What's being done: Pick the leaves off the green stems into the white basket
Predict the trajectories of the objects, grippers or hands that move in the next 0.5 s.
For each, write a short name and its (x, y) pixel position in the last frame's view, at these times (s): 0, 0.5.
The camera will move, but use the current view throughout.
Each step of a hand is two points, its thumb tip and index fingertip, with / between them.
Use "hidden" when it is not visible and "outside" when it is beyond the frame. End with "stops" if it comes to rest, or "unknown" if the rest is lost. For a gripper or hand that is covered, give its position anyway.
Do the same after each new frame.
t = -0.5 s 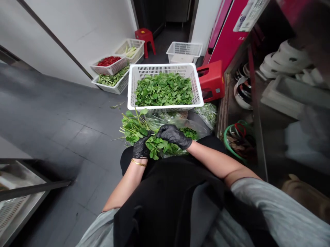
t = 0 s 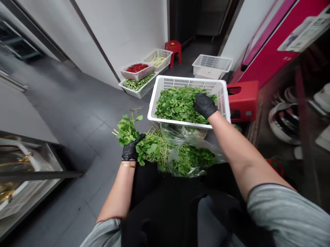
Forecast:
bunch of leafy green stems: (135, 138) (150, 147)
left hand: (143, 137)/(141, 135) (152, 144)/(152, 138)
right hand: (191, 103)/(190, 98) (149, 124)/(154, 125)

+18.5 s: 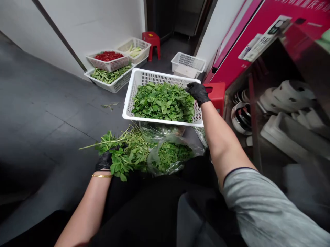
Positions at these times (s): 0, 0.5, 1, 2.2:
bunch of leafy green stems: hidden (124, 154) (124, 165) (132, 166)
right hand: (184, 88)/(186, 89) (129, 151)/(126, 143) (124, 143)/(134, 145) (141, 162)/(146, 156)

